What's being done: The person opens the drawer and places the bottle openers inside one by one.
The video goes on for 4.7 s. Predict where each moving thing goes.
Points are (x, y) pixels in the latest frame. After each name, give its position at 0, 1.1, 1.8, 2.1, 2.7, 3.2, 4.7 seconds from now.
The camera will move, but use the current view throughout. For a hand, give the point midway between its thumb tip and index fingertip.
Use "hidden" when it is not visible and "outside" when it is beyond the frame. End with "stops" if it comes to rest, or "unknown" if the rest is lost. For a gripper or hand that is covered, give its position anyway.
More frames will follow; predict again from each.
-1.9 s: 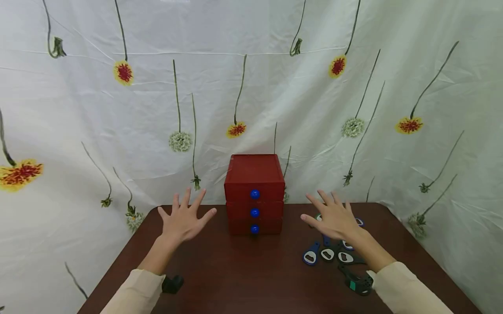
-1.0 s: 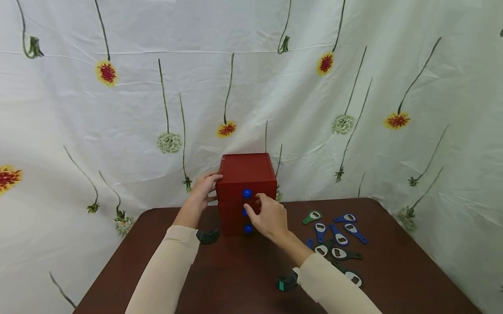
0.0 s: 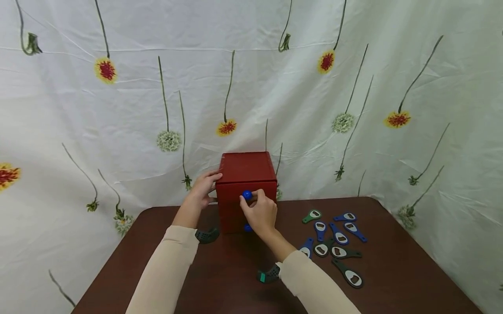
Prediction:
red drawer with blue knob: (247, 192) (247, 199) (247, 203) (246, 206) (247, 209) (248, 214) (247, 216)
right hand: (236, 196) (235, 210) (235, 217) (234, 221) (235, 226) (235, 233) (289, 227)

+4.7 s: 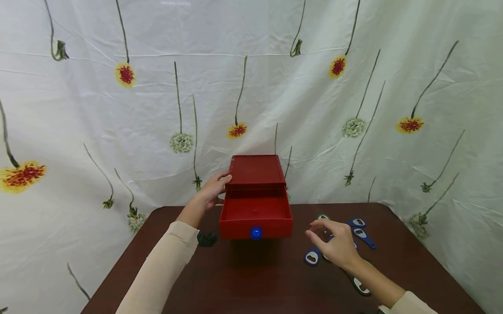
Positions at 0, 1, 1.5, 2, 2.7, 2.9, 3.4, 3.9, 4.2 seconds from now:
dark green bottle opener: (358, 284) (358, 284) (348, 272) (343, 249) (299, 189) (281, 182) (246, 189) (240, 199) (242, 198)
right hand: (298, 230) (335, 273) (336, 276) (330, 254) (288, 195) (269, 186) (235, 191) (230, 189) (235, 188)

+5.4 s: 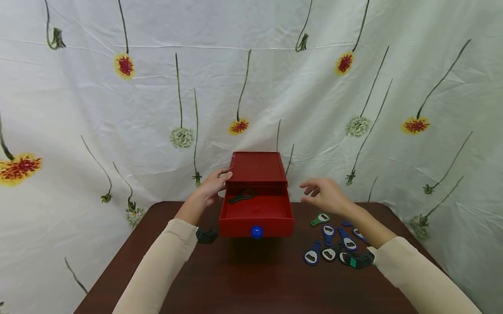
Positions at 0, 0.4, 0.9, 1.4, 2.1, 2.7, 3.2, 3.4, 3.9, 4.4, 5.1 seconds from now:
dark green bottle opener: (347, 258) (347, 258) (347, 258) (347, 258) (347, 258) (343, 236) (318, 208) (305, 196) (279, 186) (256, 198) (260, 200)
right hand: (290, 194) (304, 207) (320, 225) (333, 246) (330, 258) (325, 237) (301, 208) (288, 198) (261, 188) (239, 201) (252, 194)

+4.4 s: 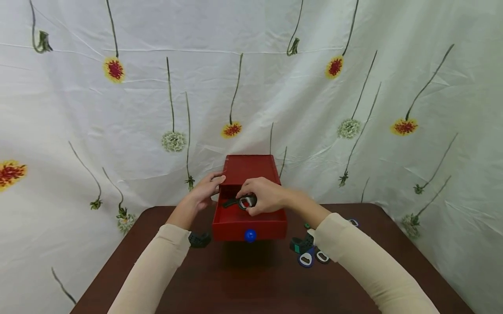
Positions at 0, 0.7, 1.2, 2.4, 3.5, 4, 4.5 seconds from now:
blue bottle opener: (307, 259) (307, 259) (307, 259) (307, 259) (305, 253) (303, 234) (302, 210)
right hand: (232, 204) (245, 197) (261, 193) (288, 234) (290, 258) (288, 237) (286, 213)

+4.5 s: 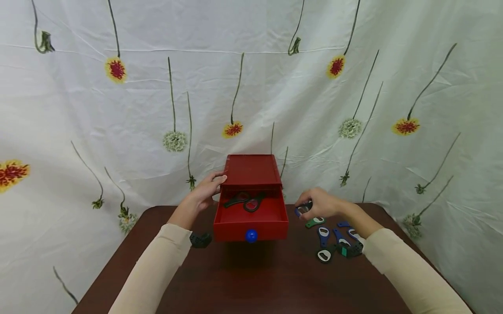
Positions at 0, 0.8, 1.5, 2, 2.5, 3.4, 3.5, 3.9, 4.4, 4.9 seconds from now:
blue bottle opener: (303, 209) (282, 191) (261, 204) stops
right hand: (287, 213) (267, 196) (247, 208) (259, 198) (267, 198) (255, 229) (254, 231) (250, 242) (250, 246) (242, 243)

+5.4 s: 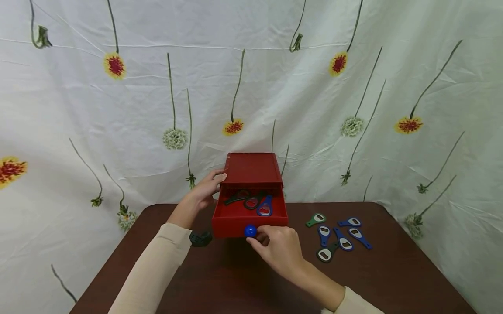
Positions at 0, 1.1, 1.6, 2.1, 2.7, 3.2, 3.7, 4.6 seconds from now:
red drawer with blue knob: (251, 215) (252, 208) (251, 205) (251, 203) (251, 201) (251, 200) (252, 197) (252, 192)
right hand: (241, 238) (243, 227) (242, 222) (242, 217) (243, 212) (243, 210) (243, 206) (243, 200)

